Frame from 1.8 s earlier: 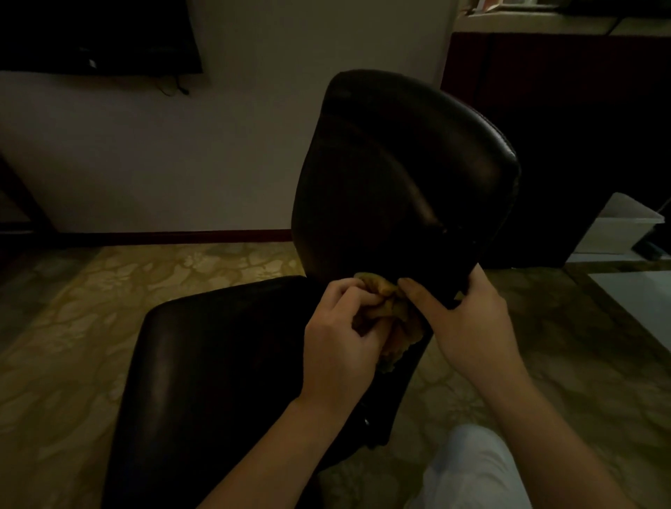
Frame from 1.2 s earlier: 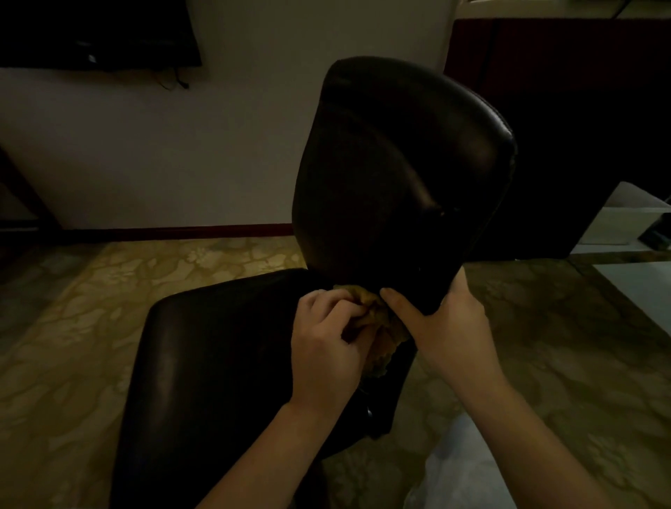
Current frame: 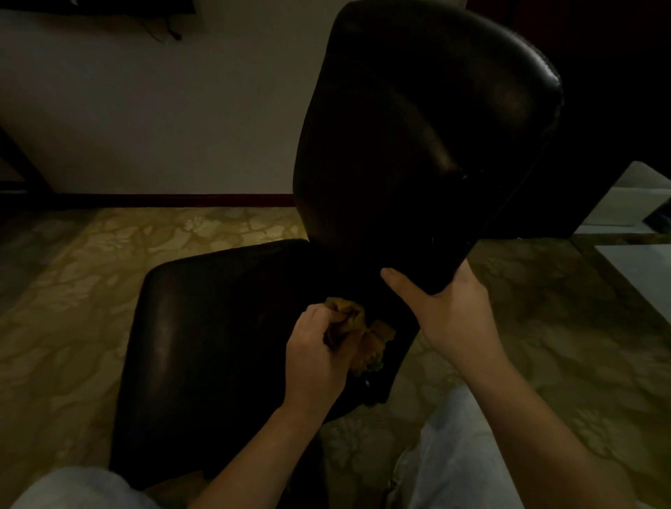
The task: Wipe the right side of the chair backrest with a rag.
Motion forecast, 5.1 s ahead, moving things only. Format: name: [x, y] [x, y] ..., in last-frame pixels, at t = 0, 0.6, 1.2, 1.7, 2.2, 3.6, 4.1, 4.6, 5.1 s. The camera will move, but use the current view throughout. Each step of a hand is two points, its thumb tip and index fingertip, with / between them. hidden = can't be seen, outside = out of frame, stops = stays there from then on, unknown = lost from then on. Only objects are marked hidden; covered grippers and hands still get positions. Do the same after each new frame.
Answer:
yellow-brown rag: [359, 334] [364, 325] [372, 315] [355, 324] [361, 327] [356, 341] [353, 365] [359, 372] [359, 370]
left hand: [359, 327]/[350, 319] [363, 323]/[352, 313] [371, 303]/[358, 291] [359, 331]/[349, 303] [365, 324]/[353, 311] [354, 337]/[343, 333] [350, 356]/[343, 353] [355, 362]/[347, 358] [353, 362]/[345, 359]
right hand: [390, 270]/[418, 245] [390, 272]/[420, 245] [390, 271]/[424, 247] [388, 271]/[421, 246] [390, 272]/[422, 246] [383, 317]/[410, 288] [387, 325]/[407, 299] [388, 328]/[408, 301] [396, 331]/[411, 300]

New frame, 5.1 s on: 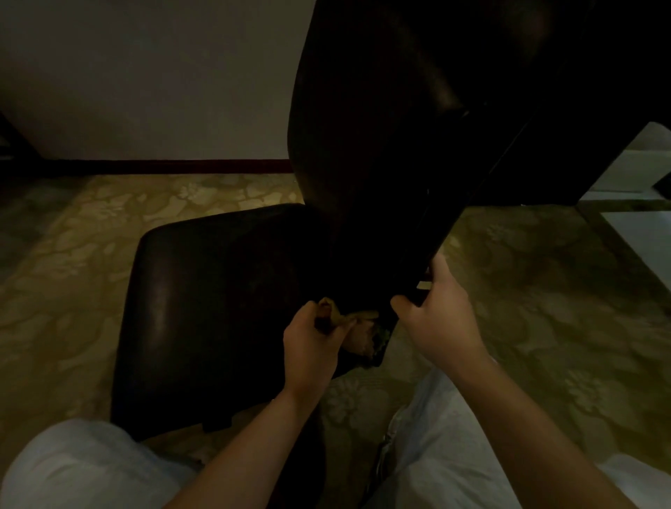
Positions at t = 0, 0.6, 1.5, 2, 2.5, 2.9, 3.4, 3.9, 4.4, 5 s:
yellow-brown rag: [353, 330] [369, 342] [411, 213] [409, 252] [433, 200] [409, 237] [411, 240] [417, 222] [395, 270] [401, 263]
left hand: [347, 322]/[339, 319] [361, 331]/[355, 323] [402, 223]/[400, 185] [407, 257]/[402, 243] [433, 197]/[423, 181] [410, 241]/[406, 228] [409, 247]/[403, 234] [418, 223]/[409, 208] [392, 272]/[394, 265] [397, 265]/[395, 255]
right hand: [391, 289]/[407, 257] [390, 285]/[406, 257] [473, 235]/[437, 196] [467, 234]/[439, 195] [467, 227]/[442, 202] [470, 222]/[440, 190] [471, 216]/[443, 194] [456, 204]/[438, 195] [463, 201]/[439, 195] [465, 205]/[440, 197]

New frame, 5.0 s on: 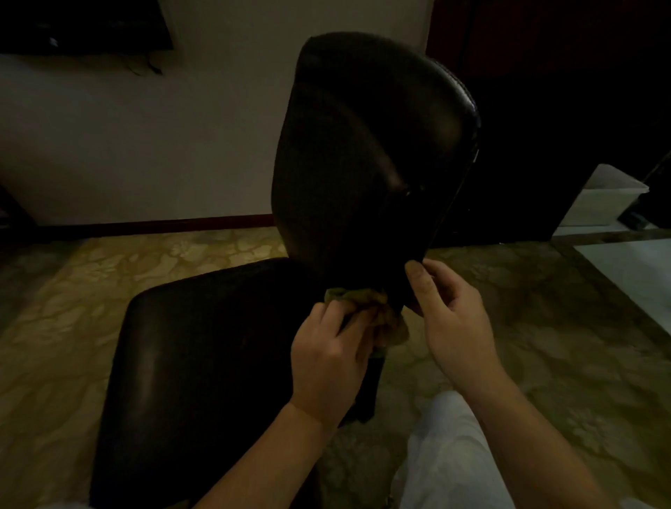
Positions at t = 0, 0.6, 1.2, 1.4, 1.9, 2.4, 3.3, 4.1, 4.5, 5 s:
yellow-brown rag: [372, 316] [380, 305] [382, 339] [389, 322] [375, 357] [379, 356] [381, 349] [382, 361] [375, 372] [373, 383]
left hand: [368, 319]/[367, 309] [379, 305]/[372, 290] [373, 327]/[372, 313] [383, 311]/[378, 293] [366, 340]/[369, 333] [368, 349]/[368, 340] [369, 344]/[369, 332] [366, 353]/[367, 343] [358, 362]/[363, 354] [359, 374]/[362, 368]
right hand: [414, 267]/[397, 258] [412, 269]/[398, 257] [411, 271]/[397, 259] [413, 272]/[398, 261] [399, 279]/[396, 257] [395, 285]/[399, 259] [398, 294]/[389, 296] [399, 298]/[389, 298] [396, 294]/[389, 296] [393, 301]/[388, 297]

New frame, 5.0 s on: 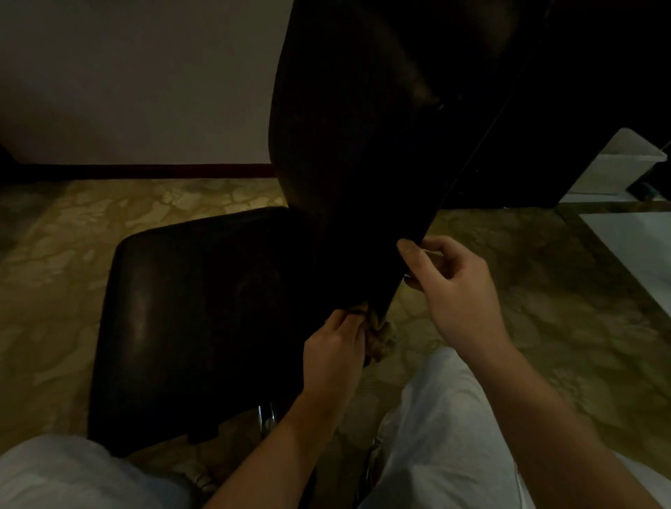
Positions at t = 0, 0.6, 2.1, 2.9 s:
yellow-brown rag: [374, 334] [377, 327] [376, 336] [263, 318]
left hand: [360, 324]/[363, 319] [363, 317]/[367, 309] [362, 326]/[366, 324] [259, 315]/[266, 307]
right hand: [407, 246]/[400, 242] [390, 275]/[392, 245] [388, 282]/[394, 251] [332, 295]/[338, 327]

